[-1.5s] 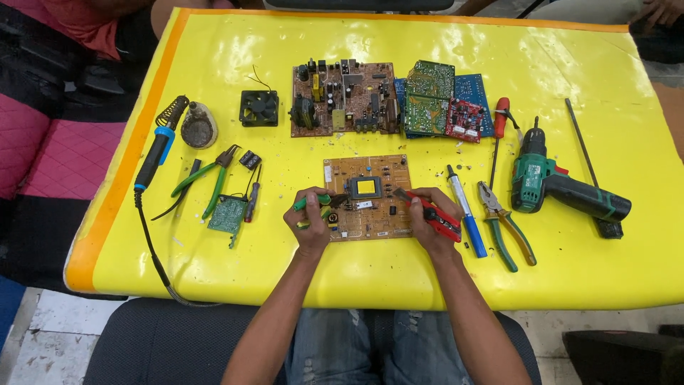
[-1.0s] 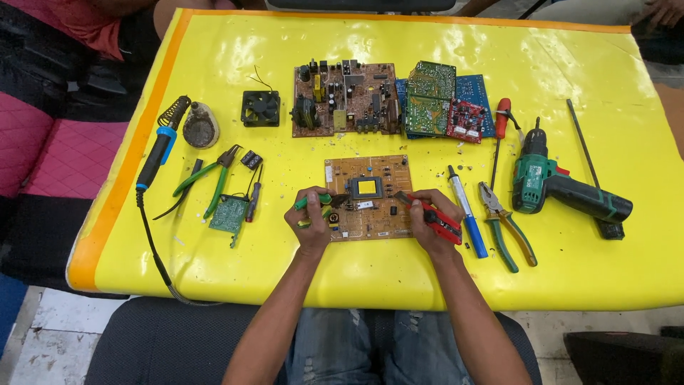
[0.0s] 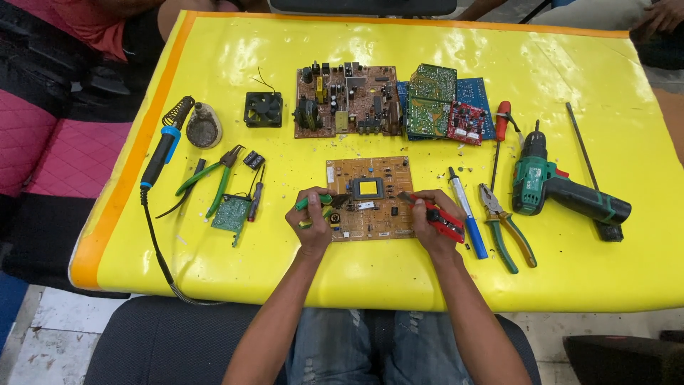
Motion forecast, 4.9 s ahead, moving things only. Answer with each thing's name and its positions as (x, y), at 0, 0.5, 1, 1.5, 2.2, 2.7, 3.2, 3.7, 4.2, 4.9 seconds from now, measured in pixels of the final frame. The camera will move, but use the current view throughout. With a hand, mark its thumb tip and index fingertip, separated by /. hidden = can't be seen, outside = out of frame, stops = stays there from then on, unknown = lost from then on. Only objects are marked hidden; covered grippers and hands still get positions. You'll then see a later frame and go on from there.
red utility knife: (436, 215) (431, 215) (433, 212) (431, 211) (429, 206) (434, 203) (424, 199) (425, 203) (423, 204) (429, 208)
right hand: (422, 201)/(416, 197) (414, 199)/(410, 194) (419, 196)/(416, 192) (412, 196)/(411, 190) (413, 192)/(414, 186) (415, 188)/(416, 182) (405, 193)/(412, 183) (406, 193)/(413, 184) (404, 195)/(410, 185) (412, 196)/(414, 190)

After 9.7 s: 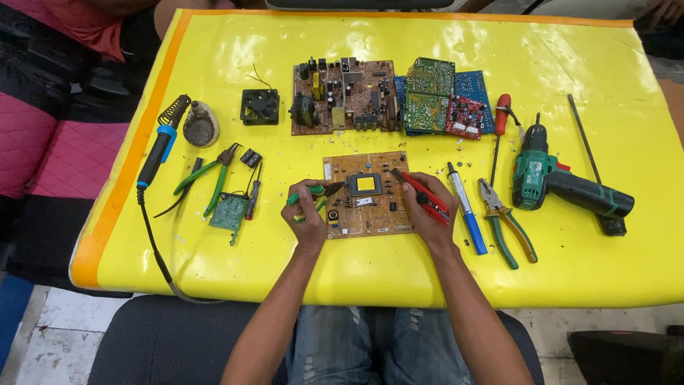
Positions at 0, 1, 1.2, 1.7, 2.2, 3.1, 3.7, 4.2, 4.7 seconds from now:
green-handled cutting pliers: (314, 196) (318, 186) (318, 187) (320, 189) (321, 188) (326, 190) (326, 190) (328, 191) (322, 194)
left hand: (300, 188)/(318, 184) (310, 180)/(320, 176) (312, 181)/(321, 177) (315, 182)/(327, 177) (317, 185)/(326, 176) (319, 182)/(328, 177) (325, 183)/(331, 180) stops
right hand: (405, 185)/(410, 177) (407, 175)/(403, 168) (397, 184)/(398, 172) (401, 177)/(397, 164) (400, 184)/(397, 170) (403, 182)/(403, 170) stops

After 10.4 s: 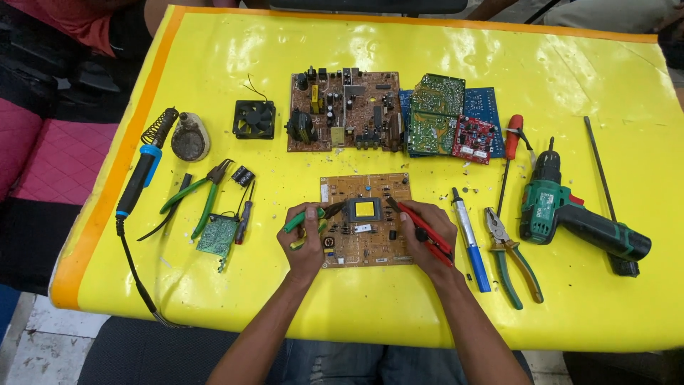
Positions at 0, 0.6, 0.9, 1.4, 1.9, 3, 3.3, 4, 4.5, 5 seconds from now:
green-handled cutting pliers: (314, 218) (315, 216) (316, 218) (323, 199) (322, 204) (319, 204) (321, 207) (315, 211) (294, 217) (303, 242)
red utility knife: (425, 229) (426, 226) (406, 209) (418, 213) (417, 213) (421, 214) (422, 213) (427, 220) (424, 232) (414, 234)
left hand: (307, 213)/(319, 208) (311, 211)/(322, 205) (309, 212)/(320, 205) (321, 191)/(331, 189) (321, 195)/(331, 191) (313, 196)/(325, 191) (316, 197)/(327, 192) (307, 199)/(322, 196) (293, 208)/(301, 203) (320, 233)/(318, 222)
right hand: (402, 213)/(401, 204) (403, 211)/(401, 202) (380, 198)/(377, 188) (393, 200)/(389, 193) (394, 200)/(392, 193) (397, 199)/(396, 192) (399, 197)/(396, 191) (402, 204)/(397, 201) (399, 213)/(393, 205) (388, 220)/(391, 205)

